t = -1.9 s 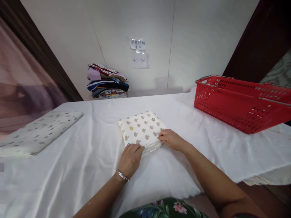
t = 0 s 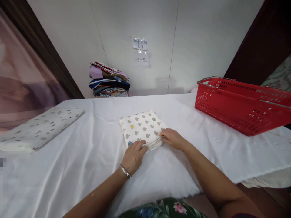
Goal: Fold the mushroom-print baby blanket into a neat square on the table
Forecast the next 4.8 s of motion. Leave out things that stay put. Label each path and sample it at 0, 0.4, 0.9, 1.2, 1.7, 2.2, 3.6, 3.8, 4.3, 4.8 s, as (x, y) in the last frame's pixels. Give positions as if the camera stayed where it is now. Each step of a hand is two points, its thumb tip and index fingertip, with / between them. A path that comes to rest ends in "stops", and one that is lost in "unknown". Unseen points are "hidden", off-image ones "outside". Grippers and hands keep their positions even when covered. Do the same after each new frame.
left hand: (141, 149)/(147, 149) (145, 148)/(149, 148) (148, 146)/(149, 148) (148, 145)/(149, 147) (148, 145)/(150, 146) (147, 143)/(148, 145) (147, 158)/(147, 142) (149, 160)/(146, 142) (123, 137)/(125, 131) (122, 125)/(124, 117)
right hand: (165, 138)/(161, 139) (164, 139)/(162, 141) (164, 138)/(162, 141) (165, 137)/(162, 140) (163, 140)/(162, 142) (161, 140)/(159, 138) (164, 140)/(162, 146) (156, 135)/(151, 133) (146, 134)/(146, 126) (130, 151)/(125, 138)

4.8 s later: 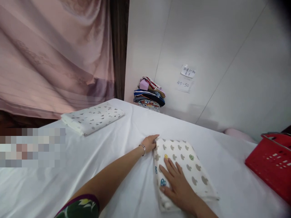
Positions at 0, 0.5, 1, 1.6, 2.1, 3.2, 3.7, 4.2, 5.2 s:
mushroom-print baby blanket: (183, 168) (181, 166) (181, 168) (178, 168) (176, 169) (178, 167) (177, 166) (168, 144) (169, 143)
left hand: (155, 143)/(159, 136) (154, 140)/(158, 137) (159, 137)/(162, 133) (182, 169)/(179, 154) unknown
right hand: (163, 188)/(160, 166) (163, 188)/(158, 171) (162, 185)/(158, 169) (192, 140)/(190, 143) (182, 138)/(182, 141) (183, 147)/(185, 139) (199, 170)/(197, 155) (185, 147)/(188, 142) (185, 156)/(181, 156)

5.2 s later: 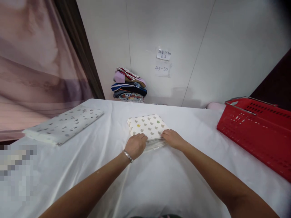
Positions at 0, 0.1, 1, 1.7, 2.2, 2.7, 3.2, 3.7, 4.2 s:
left hand: (143, 141)/(145, 142) (142, 143)/(146, 143) (146, 149)/(147, 149) (151, 148)/(151, 144) (153, 154)/(157, 143) (149, 170)/(152, 155) (128, 132)/(127, 127) (129, 121)/(131, 119) (129, 122)/(131, 120)
right hand: (164, 137)/(161, 138) (164, 138)/(160, 138) (166, 142)/(161, 143) (166, 142)/(161, 143) (157, 135)/(156, 126) (159, 137)/(160, 130) (154, 139)/(154, 132) (143, 155)/(135, 147) (143, 153)/(136, 148)

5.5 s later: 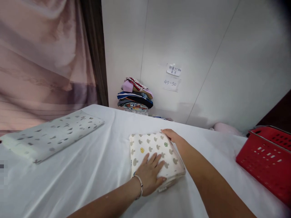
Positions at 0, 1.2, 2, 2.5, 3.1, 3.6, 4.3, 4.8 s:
mushroom-print baby blanket: (155, 157) (154, 158) (148, 180) (160, 165) (161, 170) (159, 168) stops
left hand: (165, 179)/(166, 162) (142, 160)/(133, 150) (134, 163)/(126, 158) (148, 146)/(147, 138) (132, 177)/(131, 182) (132, 182)/(134, 184) (133, 182)/(134, 184) (134, 177)/(134, 181)
right hand: (161, 130)/(161, 133) (173, 155)/(177, 147) (168, 162)/(170, 153) (182, 166)/(183, 164) (144, 189)/(142, 189) (139, 182)/(141, 182) (141, 180)/(140, 182) (141, 178)/(136, 181)

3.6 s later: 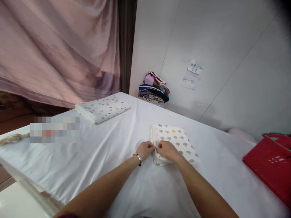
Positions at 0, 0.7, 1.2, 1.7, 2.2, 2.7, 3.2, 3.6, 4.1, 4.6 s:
left hand: (154, 148)/(154, 150) (154, 148)/(154, 150) (155, 145)/(154, 148) (155, 146)/(154, 148) (155, 146)/(154, 141) (151, 129)/(150, 128) (151, 130)/(152, 129) (149, 128)/(152, 130) (152, 129)/(153, 129) (152, 128)/(151, 125)
right hand: (158, 149)/(159, 150) (160, 148)/(159, 149) (160, 147)/(156, 148) (156, 131)/(156, 129) (155, 128)/(153, 127) (155, 128)/(154, 128) (153, 127)/(152, 127) (152, 130)/(151, 123) (151, 157)/(147, 143) (157, 166)/(153, 152)

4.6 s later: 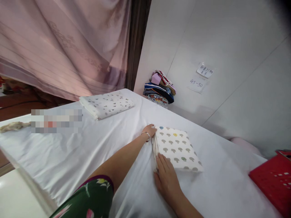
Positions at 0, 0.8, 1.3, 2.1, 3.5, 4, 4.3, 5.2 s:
left hand: (156, 129)/(154, 126) (157, 130)/(156, 128) (156, 141)/(154, 143) (156, 142)/(154, 145) (168, 149)/(168, 143) (170, 168)/(173, 157) (171, 162)/(172, 157) (176, 168)/(180, 155)
right hand: (159, 172)/(156, 156) (160, 168)/(154, 163) (158, 173)/(155, 161) (159, 176)/(154, 164) (203, 174)/(200, 162) (202, 171)/(198, 157) (202, 170)/(198, 158) (202, 164)/(197, 159)

